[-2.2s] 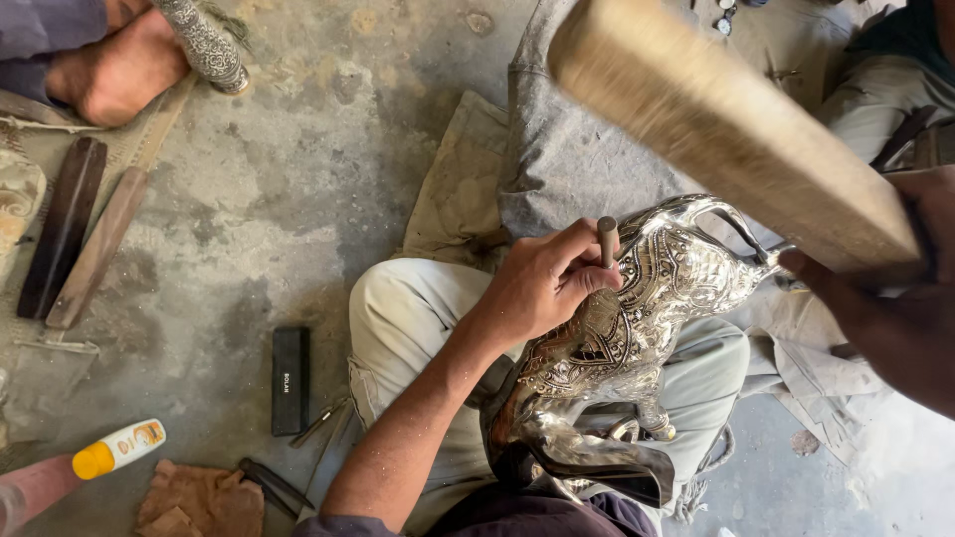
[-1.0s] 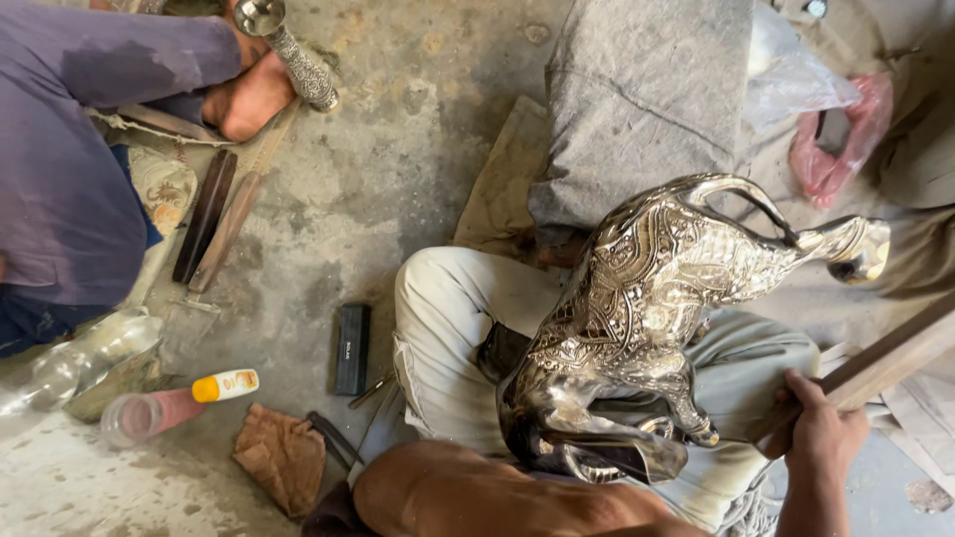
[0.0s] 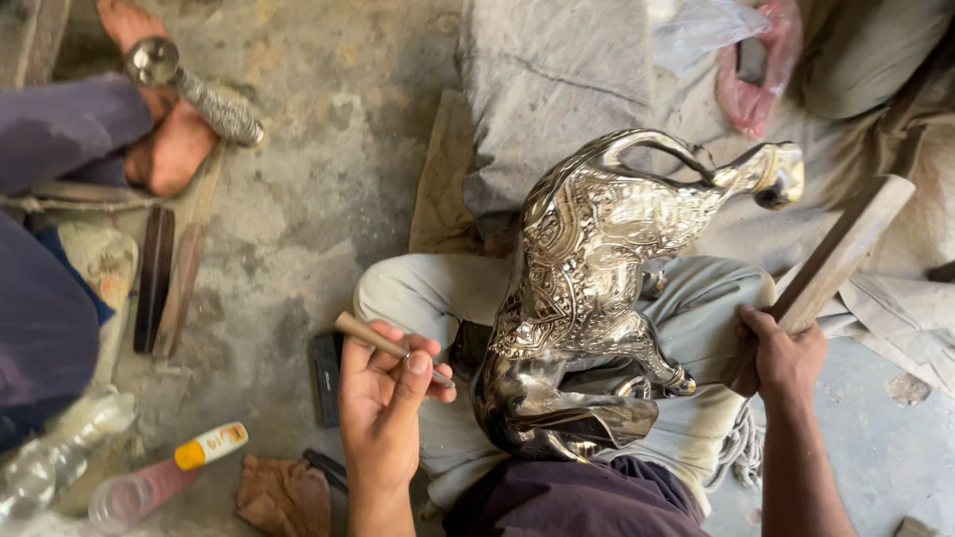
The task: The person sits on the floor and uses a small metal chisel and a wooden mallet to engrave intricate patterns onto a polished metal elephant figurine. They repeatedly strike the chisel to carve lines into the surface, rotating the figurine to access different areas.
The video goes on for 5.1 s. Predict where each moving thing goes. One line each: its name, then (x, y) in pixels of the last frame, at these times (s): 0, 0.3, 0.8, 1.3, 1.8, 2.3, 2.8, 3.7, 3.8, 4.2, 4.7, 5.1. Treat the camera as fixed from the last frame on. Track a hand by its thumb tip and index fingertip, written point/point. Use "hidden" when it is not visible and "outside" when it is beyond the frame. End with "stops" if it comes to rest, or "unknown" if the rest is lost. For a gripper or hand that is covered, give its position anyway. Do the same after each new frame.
small metal chisel: (394, 349) (402, 346) (499, 305) (528, 240) (593, 124) (610, 101) (632, 91) (628, 102) (629, 124) (622, 126) (516, 199) (409, 325)
flat wooden mallet stick: (821, 280) (821, 304) (735, 354) (800, 349) (860, 117) (768, 8) outside (771, 2) (797, 47) (745, 35) (876, 191) (785, 426)
left hand: (419, 357)/(400, 334) (426, 351)/(407, 327) (524, 319)/(508, 300) (550, 251)/(535, 232) (624, 145)/(594, 124) (639, 125)/(611, 94) (657, 124)/(634, 85) (657, 133)/(627, 108) (655, 135)/(629, 118) (654, 146)/(621, 138) (551, 209)/(533, 205) (429, 319)/(409, 311)
right hand: (749, 306)/(756, 312) (748, 325)/(751, 332) (685, 383)/(700, 371) (738, 378)/(761, 379) (822, 252)/(910, 192) (835, 16)/outside (884, 32)/(885, 5) (878, 58)/(884, 8) (867, 58)/(865, 10) (860, 98)/(874, 47) (902, 276)/(943, 272) (756, 442)/(788, 450)

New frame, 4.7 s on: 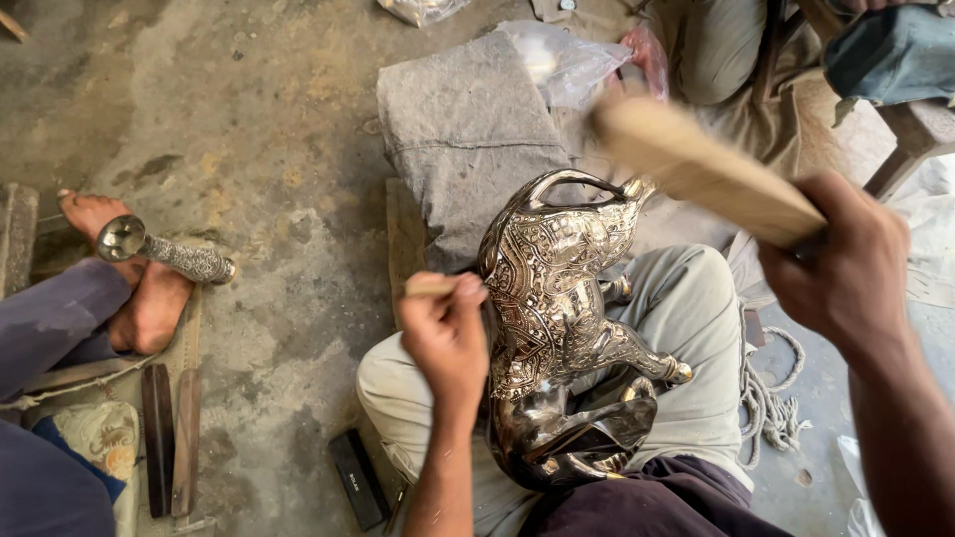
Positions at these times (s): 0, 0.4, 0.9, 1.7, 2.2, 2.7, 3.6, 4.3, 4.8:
engraved metal elephant figurine: (555, 321) (555, 321) (555, 321) (555, 321) (555, 321) (542, 334) (580, 360) (684, 427) (653, 492)
small metal chisel: (440, 288) (398, 429) (410, 432) (400, 424) (432, 406) (476, 401) (458, 371) (455, 381) hidden
flat wooden mallet stick: (716, 176) (783, 384) (719, 439) stops
left hand: (471, 286)/(457, 287) (414, 416)/(394, 416) (433, 423)/(412, 420) (421, 414)/(403, 413) (451, 402)/(447, 409) (478, 407)/(481, 407) (458, 383)/(452, 388) (442, 384)/(469, 390) outside
right hand: (767, 233)/(793, 219) (766, 410)/(798, 406) (696, 292)/(758, 248) (687, 286)/(725, 252) (704, 265)/(738, 243) (531, 189)/(550, 190) (635, 140)/(639, 191) (925, 223)/(884, 301) outside/(842, 244)

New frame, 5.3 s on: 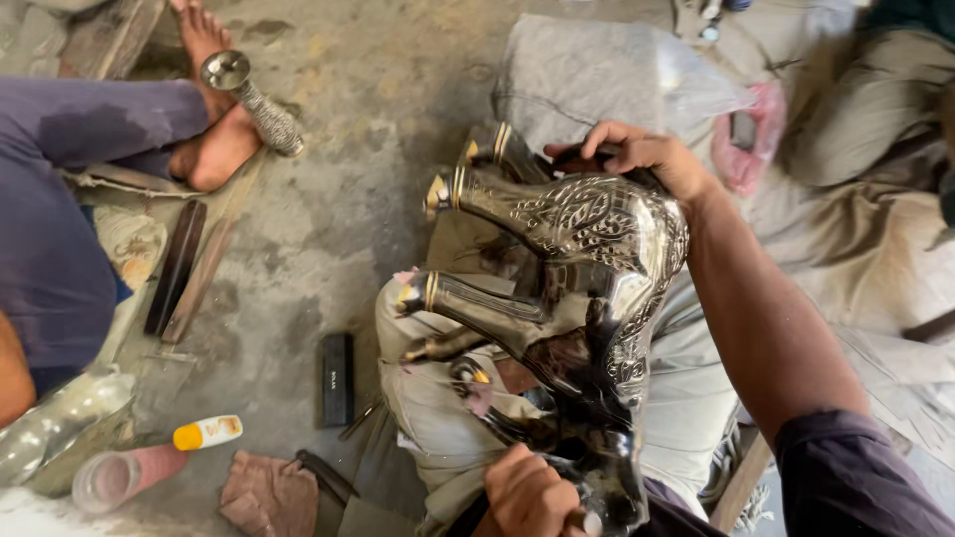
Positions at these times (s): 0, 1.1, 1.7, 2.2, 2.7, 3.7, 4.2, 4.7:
small metal chisel: hidden (621, 365) (600, 296) (594, 284) (593, 286) (617, 316) (635, 335) (636, 347)
left hand: (561, 496)/(549, 495) (577, 382)/(550, 367) (466, 217)/(443, 205) (467, 221)/(451, 216) stops
right hand: (621, 173)/(595, 160) (587, 362)/(571, 356) (570, 299)/(574, 284) (569, 291)/(573, 283) (564, 295)/(571, 284) (593, 319)/(593, 313) (605, 325)/(606, 324) (609, 336)/(612, 337)

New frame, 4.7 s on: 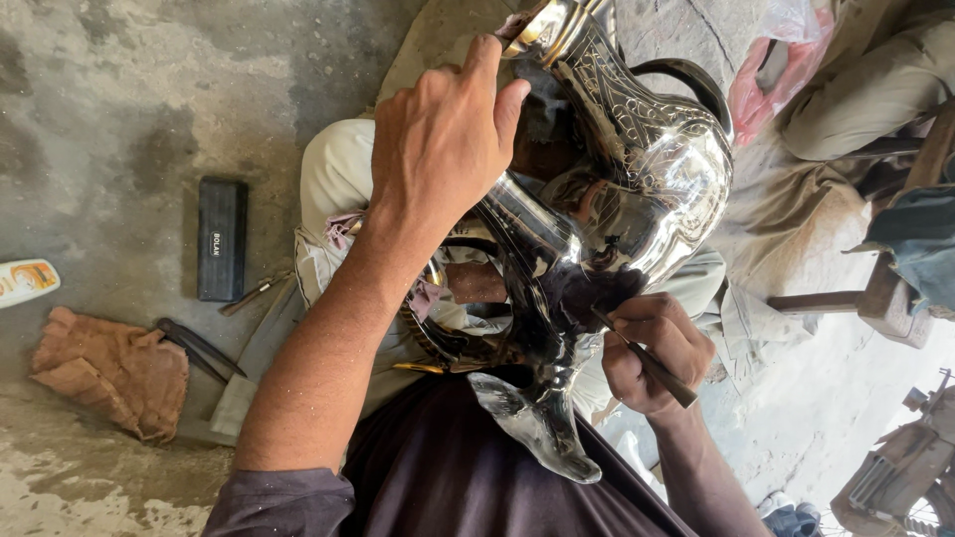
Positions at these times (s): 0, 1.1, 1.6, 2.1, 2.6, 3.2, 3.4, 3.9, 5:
small metal chisel: (646, 359) (649, 298) (644, 328) (638, 335) (638, 351) (641, 353) (644, 352) (661, 320) (649, 320)
right hand: (621, 329)/(624, 332) (620, 275)/(614, 264) (615, 308)/(606, 302) (608, 316)/(602, 308) (607, 337)/(594, 329) (615, 350)/(597, 346) (617, 355)/(608, 355) (637, 311)/(625, 293) (619, 317)/(609, 301)

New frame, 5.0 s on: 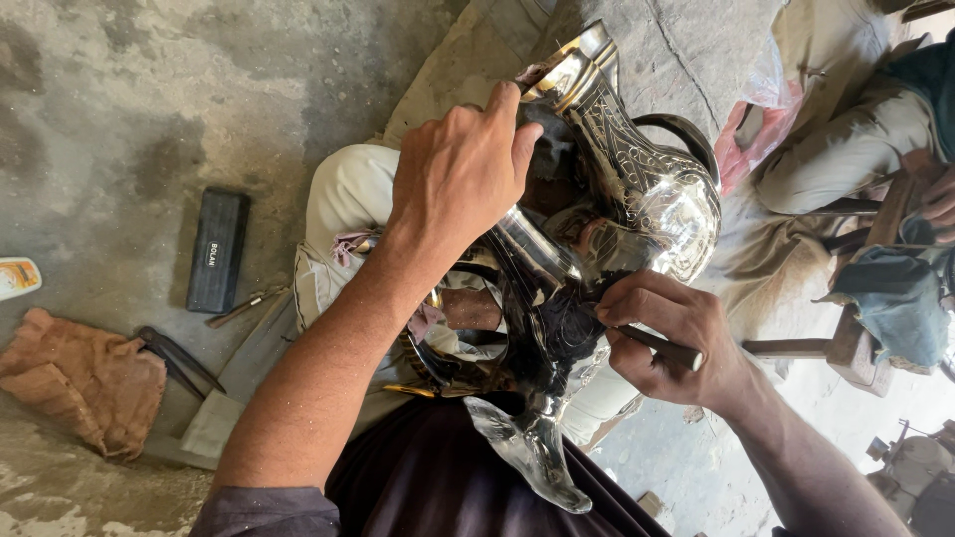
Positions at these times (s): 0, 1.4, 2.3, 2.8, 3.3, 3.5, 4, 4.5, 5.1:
small metal chisel: (651, 340) (649, 382) (629, 386) (632, 347) (628, 348) (632, 349) (630, 360) (636, 370) (638, 371)
right hand: (622, 337)/(614, 322) (629, 357)/(626, 351) (618, 367)/(621, 361) (611, 325)/(619, 320) (606, 326)/(614, 322) (609, 325)/(614, 322) (604, 342)/(608, 335) (605, 353)/(602, 345) (609, 361)/(601, 358)

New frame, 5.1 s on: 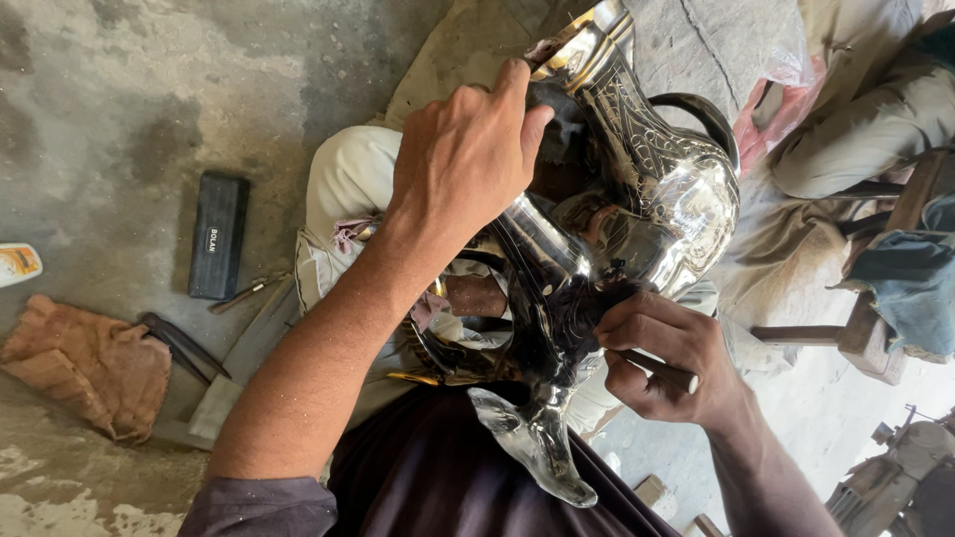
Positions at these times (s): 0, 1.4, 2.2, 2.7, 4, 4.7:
engraved metal elephant figurine: (612, 257) (619, 239) stops
small metal chisel: (652, 365) (709, 262) (702, 273) (696, 280) (689, 326) (684, 355)
left hand: (541, 110)/(512, 68) (555, 106)/(517, 81) (556, 108)/(517, 87) (556, 109)/(518, 91) (555, 107)/(521, 77) (549, 105)/(514, 75)
right hand: (621, 355)/(613, 352) (683, 237)/(679, 229) (675, 254)/(665, 241) (659, 262)/(651, 257) (659, 310)/(651, 312) (652, 331)/(648, 330)

